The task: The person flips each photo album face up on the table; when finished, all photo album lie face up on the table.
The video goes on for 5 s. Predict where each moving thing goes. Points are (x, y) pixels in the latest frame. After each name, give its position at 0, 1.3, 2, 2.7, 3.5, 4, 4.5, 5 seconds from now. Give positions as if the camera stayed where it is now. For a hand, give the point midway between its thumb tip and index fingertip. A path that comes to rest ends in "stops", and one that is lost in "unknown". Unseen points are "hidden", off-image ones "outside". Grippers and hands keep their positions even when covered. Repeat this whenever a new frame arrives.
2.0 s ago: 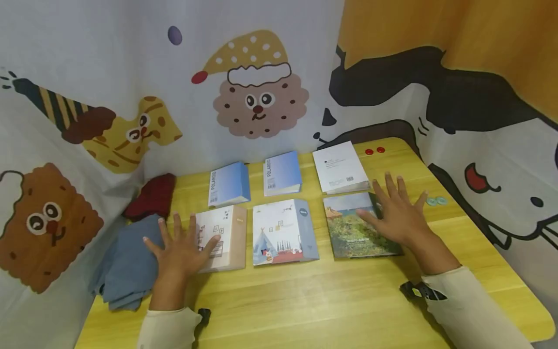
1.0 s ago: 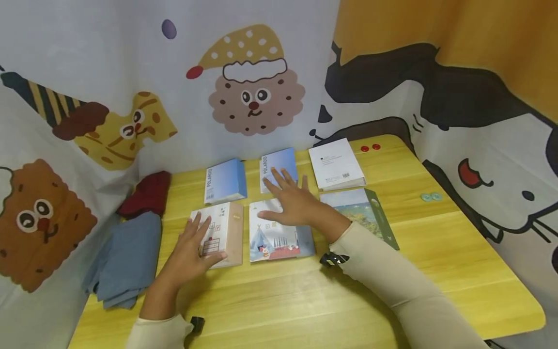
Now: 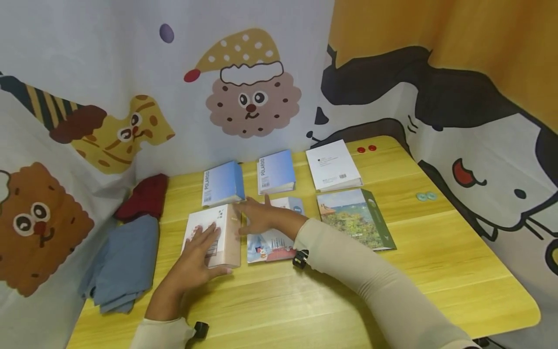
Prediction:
white and pink photo album with room drawing: (212, 238) (220, 233) (219, 228) (219, 232) (215, 240) stops
left hand: (226, 249) (222, 243) (213, 234) (202, 240) (204, 241) (263, 238) (290, 242) (292, 241)
right hand: (234, 220) (232, 216) (223, 203) (221, 231) (231, 234) (280, 207) (292, 209) (294, 209)

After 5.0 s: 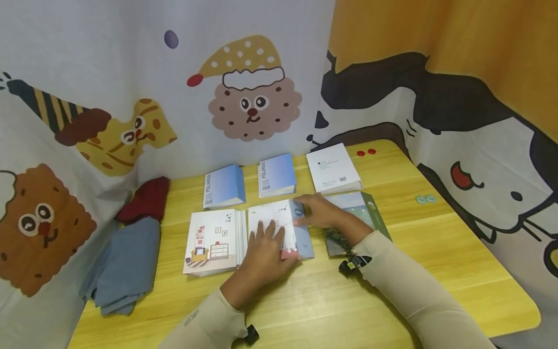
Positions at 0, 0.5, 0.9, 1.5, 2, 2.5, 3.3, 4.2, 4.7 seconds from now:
white and blue photo album with tent drawing: (280, 232) (290, 221) (297, 217) (285, 220) (280, 230) stops
green landscape photo album: (356, 224) (356, 224) (356, 224) (356, 224) (356, 224) (356, 224) (356, 224) (359, 225) (370, 218)
left hand: (293, 243) (297, 233) (298, 227) (276, 228) (262, 234) (278, 233) (349, 236) (358, 240) (368, 234)
right hand: (295, 211) (294, 197) (296, 187) (291, 216) (295, 232) (306, 220) (362, 200) (370, 200) (383, 185)

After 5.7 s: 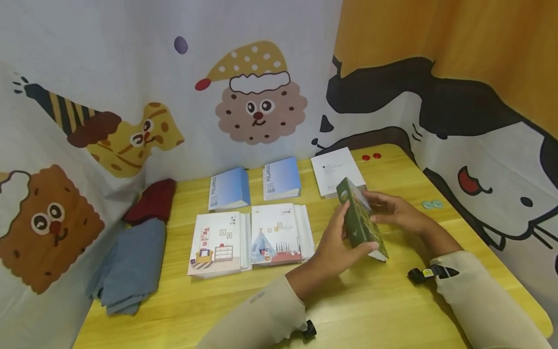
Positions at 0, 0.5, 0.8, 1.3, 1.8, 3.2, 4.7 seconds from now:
green landscape photo album: (362, 220) (358, 230) stops
left hand: (363, 220) (350, 237) (340, 233) (272, 207) (235, 198) (233, 193) (222, 184)
right hand: (368, 206) (364, 213) (364, 212) (349, 202) (302, 202) (243, 204) (239, 203)

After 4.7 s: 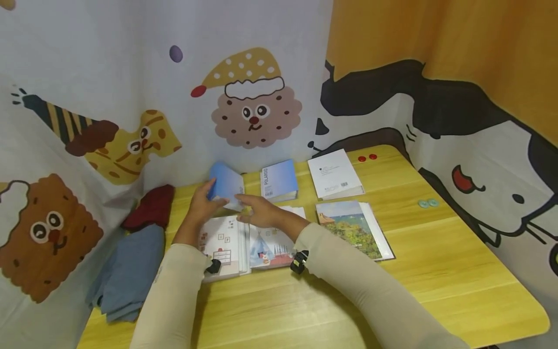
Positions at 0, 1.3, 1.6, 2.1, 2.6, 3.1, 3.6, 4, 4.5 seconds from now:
small blue Polaroid photo album: (279, 180) (279, 180) (279, 181) (278, 179) (284, 170) (280, 174) (280, 182) stops
left hand: (220, 188) (258, 184) (272, 188) (277, 190) (286, 186) (276, 175) (271, 183) (285, 181) (326, 188)
right hand: (236, 206) (280, 177) (288, 180) (289, 182) (288, 167) (284, 176) (292, 178) (315, 167) (350, 170)

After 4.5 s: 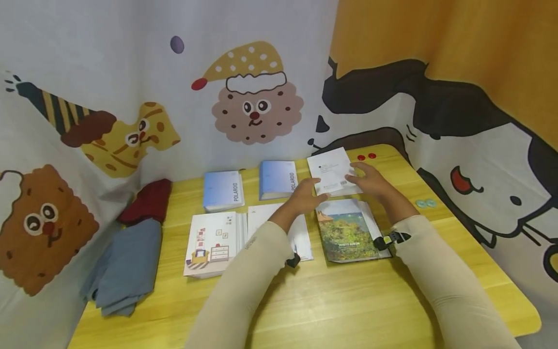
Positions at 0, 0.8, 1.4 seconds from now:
plain white photo album: (334, 174) (335, 169) (333, 161)
left hand: (326, 186) (339, 193) (335, 166)

